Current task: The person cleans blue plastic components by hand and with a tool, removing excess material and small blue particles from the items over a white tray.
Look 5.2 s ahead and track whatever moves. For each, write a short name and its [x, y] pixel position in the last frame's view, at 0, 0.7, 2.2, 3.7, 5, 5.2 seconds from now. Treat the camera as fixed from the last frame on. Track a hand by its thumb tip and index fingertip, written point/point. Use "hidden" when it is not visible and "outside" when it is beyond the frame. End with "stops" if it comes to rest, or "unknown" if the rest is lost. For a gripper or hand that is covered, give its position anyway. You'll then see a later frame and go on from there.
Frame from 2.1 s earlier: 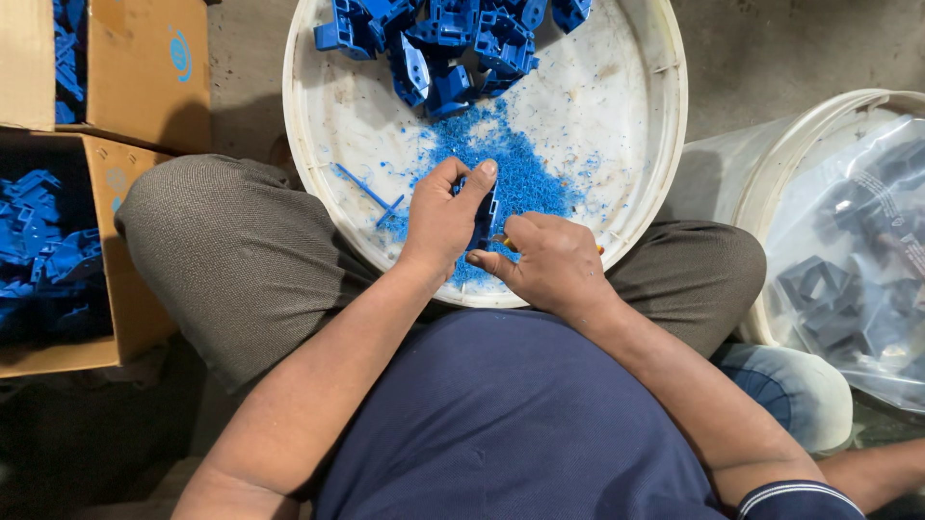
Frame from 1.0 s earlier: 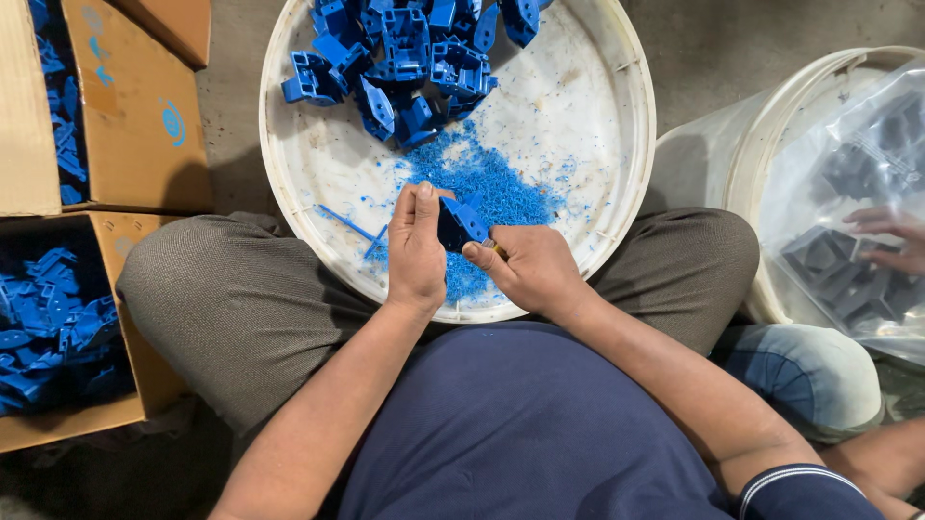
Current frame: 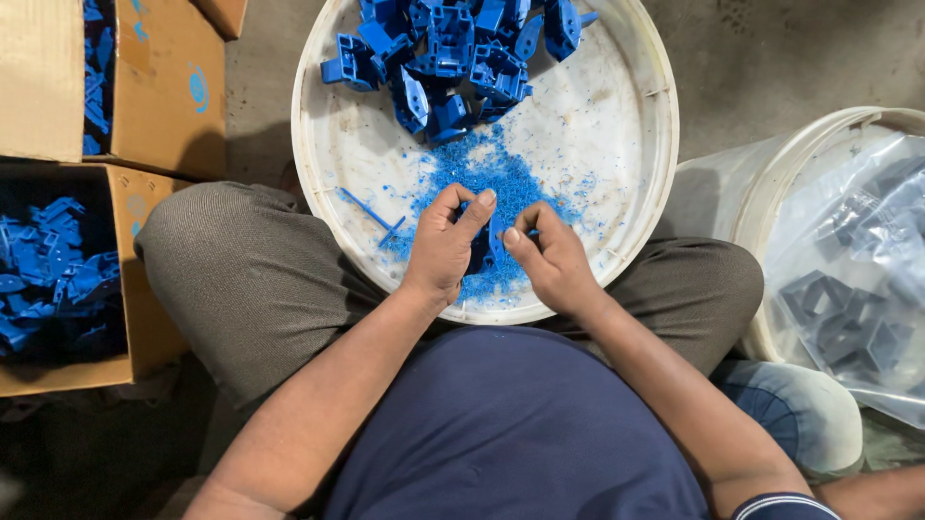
yellow utility knife: [517, 234] [513, 249] [513, 252] [520, 238] [516, 250] [517, 255]
left hand: [488, 196]/[484, 213] [477, 189]/[471, 213] [470, 182]/[472, 222] [484, 205]/[483, 206] stops
right hand: [508, 235]/[519, 238] [478, 273]/[504, 245] [479, 276]/[513, 254] [484, 292]/[511, 238] [478, 294]/[518, 257] [478, 293]/[522, 267]

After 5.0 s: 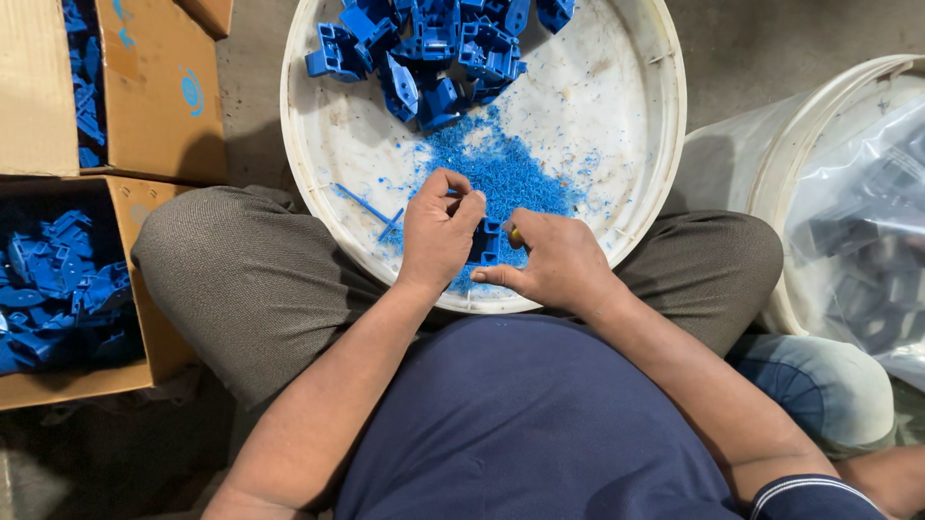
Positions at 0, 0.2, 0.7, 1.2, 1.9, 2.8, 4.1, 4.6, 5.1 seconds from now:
blue plastic component: [484, 243] [486, 242] [485, 238] [491, 225] [490, 233] stops
yellow utility knife: [515, 235] [515, 241] [511, 255] [531, 221] [525, 224] stops
left hand: [480, 195]/[473, 200] [480, 194]/[471, 201] [475, 190]/[468, 198] [470, 183]/[479, 204] [476, 186]/[480, 209] [481, 187]/[482, 217] [479, 185]/[482, 215] [479, 186]/[482, 217] [484, 188]/[479, 223]
right hand: [477, 282]/[517, 242] [476, 280]/[522, 253] [474, 272]/[523, 266] [498, 242]/[519, 219] [483, 257]/[526, 232] [482, 257]/[528, 239] [480, 256]/[531, 239] [479, 257]/[527, 233] [482, 258]/[529, 243]

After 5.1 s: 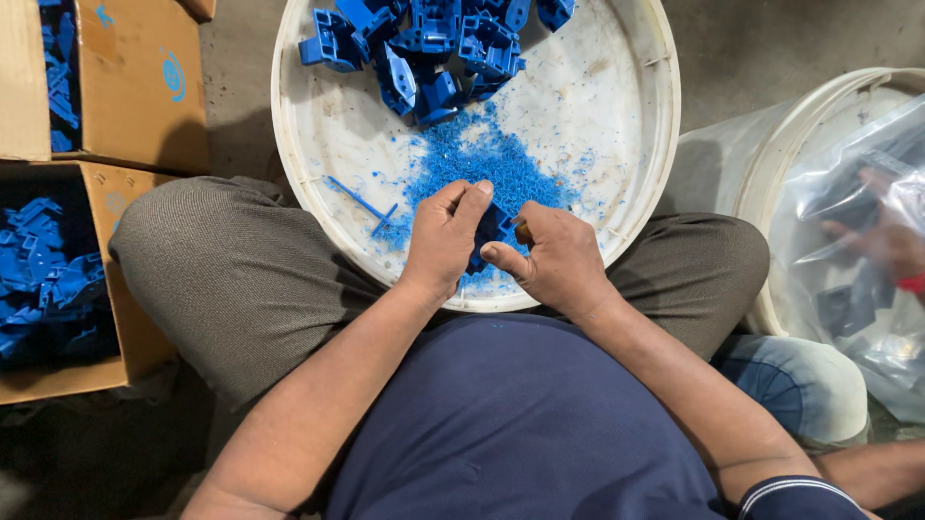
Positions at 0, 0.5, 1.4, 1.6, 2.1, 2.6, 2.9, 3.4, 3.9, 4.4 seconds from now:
blue plastic component: [490, 233] [489, 224] [492, 220] [482, 214] [488, 209] [495, 206] [483, 222] stops
left hand: [485, 185]/[478, 221] [472, 173]/[468, 211] [484, 181]/[477, 208] [485, 190]/[475, 194] [491, 209]/[481, 199] [494, 200]/[485, 193] [480, 180]/[486, 200] [491, 184]/[489, 209] stops
right hand: [480, 257]/[527, 243] [486, 246]/[523, 253] [487, 242]/[518, 229] [489, 243]/[519, 227] [484, 242]/[522, 239] [487, 233]/[528, 247] [481, 262]/[519, 222] [474, 280]/[517, 227] [472, 275]/[513, 226] [473, 271]/[520, 240]

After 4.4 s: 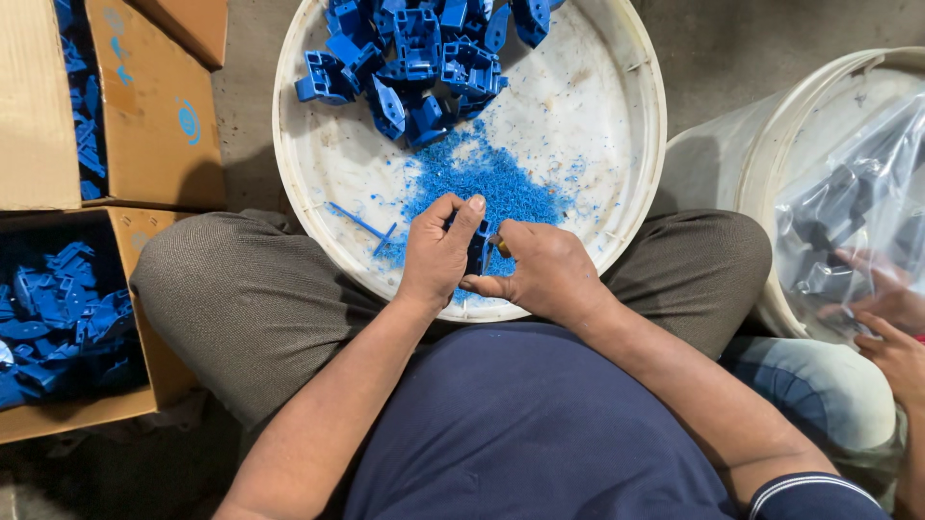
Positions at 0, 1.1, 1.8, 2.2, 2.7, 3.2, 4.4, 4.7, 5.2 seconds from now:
blue plastic component: [476, 247] [475, 245] [469, 239] [468, 231] [467, 230] [469, 226] [464, 232] [468, 231] [471, 234]
yellow utility knife: [503, 246] [500, 241] [497, 251] [503, 257] [506, 242] [505, 246] [524, 234] [516, 236] [510, 236]
left hand: [477, 202]/[477, 228] [473, 195]/[475, 223] [465, 188]/[467, 219] [445, 186]/[453, 213] [432, 197]/[446, 207] [435, 197]/[452, 207] [462, 199]/[454, 215] [454, 190]/[453, 213] [458, 192]/[456, 218]
right hand: [467, 289]/[511, 255] [468, 296]/[503, 243] [465, 286]/[509, 259] [466, 277]/[511, 271] [470, 262]/[510, 256] [473, 257]/[510, 264] [498, 246]/[506, 244] [484, 272]/[505, 238] [473, 272]/[509, 247]

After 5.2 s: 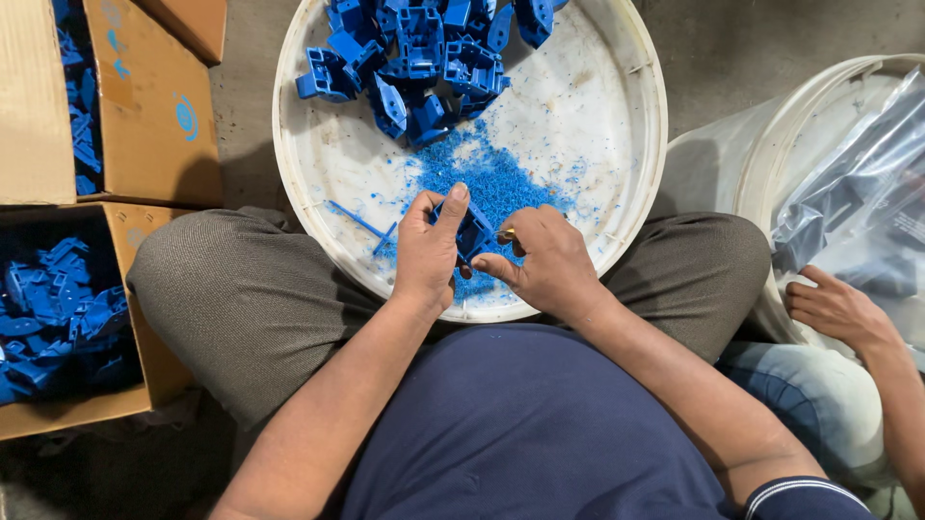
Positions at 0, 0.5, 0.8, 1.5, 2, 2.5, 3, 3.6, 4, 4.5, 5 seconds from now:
blue plastic component: [470, 231] [471, 234] [469, 235] [470, 240] [470, 247] [474, 245] [470, 252] [487, 226] [473, 215] [439, 216] [453, 232]
yellow utility knife: [509, 234] [506, 237] [504, 235] [535, 236] [535, 243] [529, 250] [517, 249] [527, 220] [522, 263] [487, 251] [481, 266]
left hand: [457, 189]/[455, 215] [457, 188]/[455, 215] [464, 188]/[454, 221] [473, 192]/[457, 222] [478, 201]/[462, 225] [471, 197]/[463, 220] [477, 200]/[470, 226] [484, 206]/[472, 203] [442, 183]/[457, 194] [421, 189]/[413, 203] [434, 201]/[427, 215]
right hand: [471, 269]/[508, 244] [471, 267]/[506, 243] [472, 268]/[506, 244] [468, 282]/[503, 247] [467, 288]/[518, 268] [467, 289]/[512, 264] [486, 259]/[488, 255] [504, 231]/[517, 222] [498, 227]/[493, 228] [505, 271]/[490, 259] [493, 280]/[476, 271]

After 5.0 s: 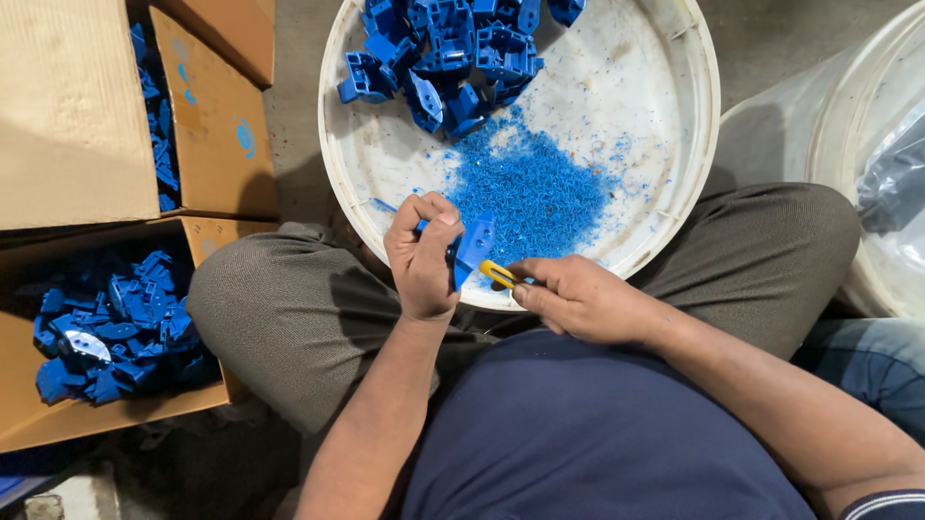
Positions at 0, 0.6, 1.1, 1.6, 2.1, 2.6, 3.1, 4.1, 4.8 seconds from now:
blue plastic component: [470, 247] [464, 239] [464, 238] [462, 237] [474, 226] [457, 231] [465, 239] [464, 251] [464, 253]
yellow utility knife: [504, 276] [505, 255] [505, 252] [506, 254] [517, 229] [509, 250] [498, 262] [508, 270] [500, 281]
left hand: [447, 218]/[442, 233] [441, 212]/[436, 231] [441, 208]/[438, 229] [441, 209]/[437, 224] [452, 208]/[449, 192] [436, 195]/[436, 216] [449, 213]/[443, 222] [450, 227]/[439, 232] [450, 228]/[439, 235]
right hand: [517, 290]/[501, 280] [521, 276]/[524, 267] [522, 274]/[523, 262] [521, 279]/[524, 268] [525, 257]/[514, 241] [520, 271]/[517, 256] [513, 283]/[519, 272] [518, 289]/[520, 281] [516, 299]/[513, 283]

